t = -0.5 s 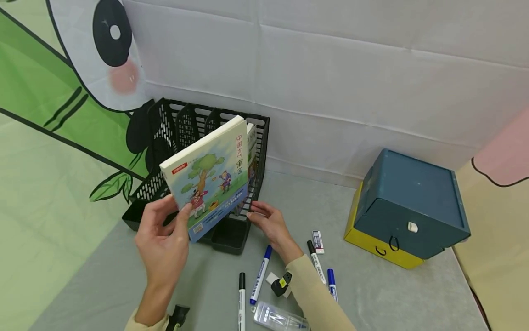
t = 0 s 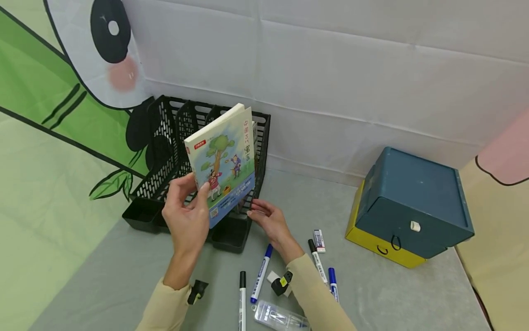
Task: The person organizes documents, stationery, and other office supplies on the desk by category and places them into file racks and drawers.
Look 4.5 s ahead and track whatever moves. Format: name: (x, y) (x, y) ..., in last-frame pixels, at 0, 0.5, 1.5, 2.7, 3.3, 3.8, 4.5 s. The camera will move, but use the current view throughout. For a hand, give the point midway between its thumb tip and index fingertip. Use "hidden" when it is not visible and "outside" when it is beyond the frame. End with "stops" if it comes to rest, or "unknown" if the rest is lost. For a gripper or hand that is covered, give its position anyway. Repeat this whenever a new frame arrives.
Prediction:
picture book with tree cover: (223, 165) (236, 159) (244, 163) stops
left hand: (197, 180) (214, 168) (227, 173) (228, 181) (227, 186) (228, 183) (230, 184)

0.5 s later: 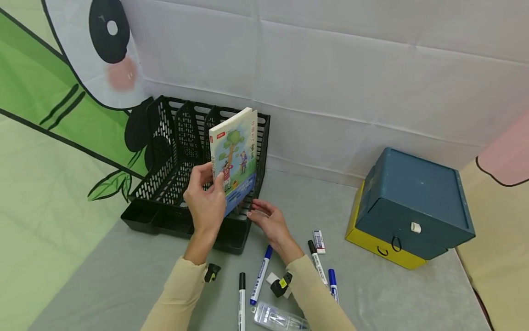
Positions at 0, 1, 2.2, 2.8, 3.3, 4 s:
left hand: (213, 169) (226, 174) (227, 182) (226, 187) (227, 184) (230, 185)

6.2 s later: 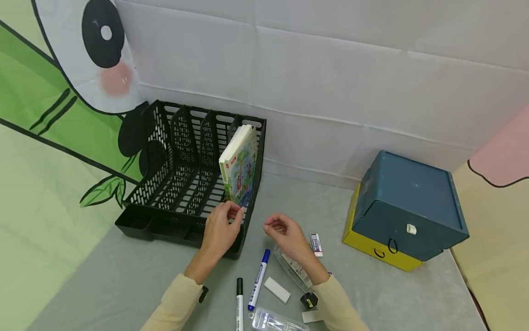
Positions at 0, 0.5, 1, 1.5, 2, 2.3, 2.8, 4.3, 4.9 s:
blue drawer with white handle: (409, 232) (409, 232) (409, 232) (409, 232) (409, 232) (409, 232) (410, 228) (412, 234) (414, 244)
left hand: (236, 211) (255, 222) (281, 226) (310, 217) (341, 200) (365, 200) (378, 195) (385, 201) (385, 202)
right hand: (258, 225) (274, 235) (300, 245) (333, 245) (373, 244) (396, 237) (404, 228) (403, 242) (403, 258)

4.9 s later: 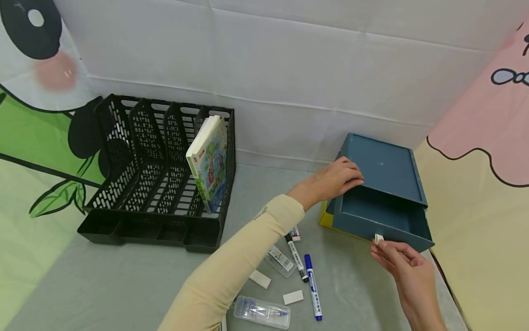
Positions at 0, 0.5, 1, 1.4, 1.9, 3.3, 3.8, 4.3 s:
clear plastic case with white label: (279, 259) (279, 259) (279, 259) (279, 259) (279, 259) (280, 258) (274, 257) (271, 249)
left hand: (354, 185) (354, 184) (353, 184) (344, 182) (303, 206) (275, 255) (272, 254) (271, 243)
right hand: (371, 236) (368, 248) (425, 252) (435, 228) (420, 227) stops

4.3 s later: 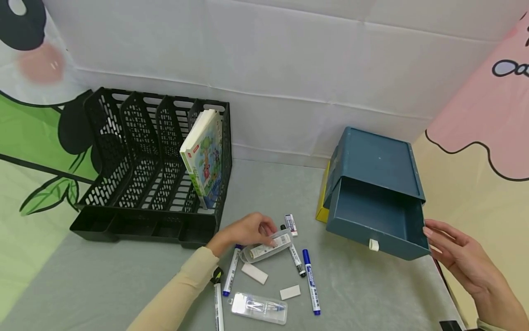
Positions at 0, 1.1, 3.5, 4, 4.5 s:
clear plastic case with white label: (268, 246) (329, 208) hidden (398, 219) (398, 219)
left hand: (268, 239) (323, 193) unknown

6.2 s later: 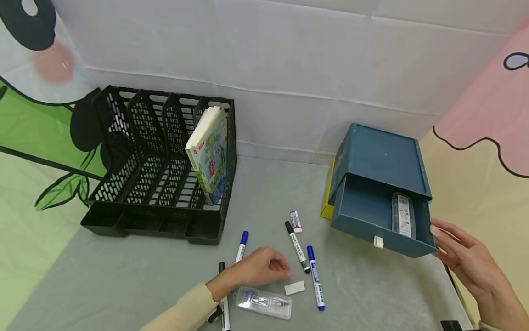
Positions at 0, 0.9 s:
left hand: (283, 274) (266, 302)

